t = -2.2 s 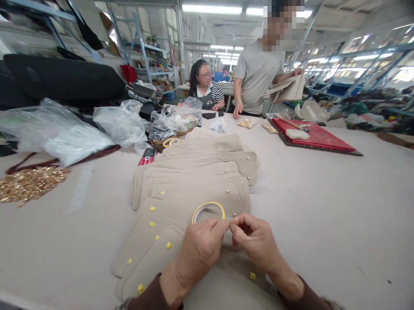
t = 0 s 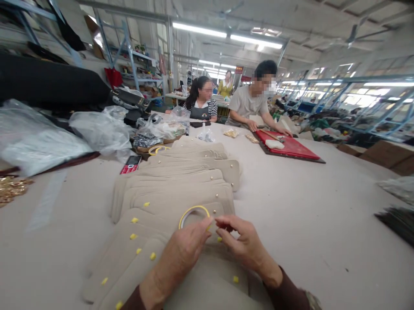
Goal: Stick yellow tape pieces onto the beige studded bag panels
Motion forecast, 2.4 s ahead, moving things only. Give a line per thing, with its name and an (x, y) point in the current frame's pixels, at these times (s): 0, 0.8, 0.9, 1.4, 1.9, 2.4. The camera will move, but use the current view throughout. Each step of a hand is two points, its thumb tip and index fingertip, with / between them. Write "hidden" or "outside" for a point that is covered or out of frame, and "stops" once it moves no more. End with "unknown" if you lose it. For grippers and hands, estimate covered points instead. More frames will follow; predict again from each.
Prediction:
yellow tape roll: (195, 220) (193, 220) (196, 222) (193, 221) (193, 221) (186, 213)
small yellow tape piece: hidden hidden (216, 221) (214, 212) (214, 212) hidden
left hand: (208, 234)/(214, 221) (207, 232)/(209, 239) (206, 233)/(210, 237) (206, 237)/(207, 239) (204, 237)/(207, 239) (197, 225)/(202, 225)
right hand: (221, 229)/(215, 223) (213, 227)/(214, 232) (217, 221)/(218, 226) (215, 213)/(213, 220) (218, 216)/(216, 219) (218, 230)/(218, 237)

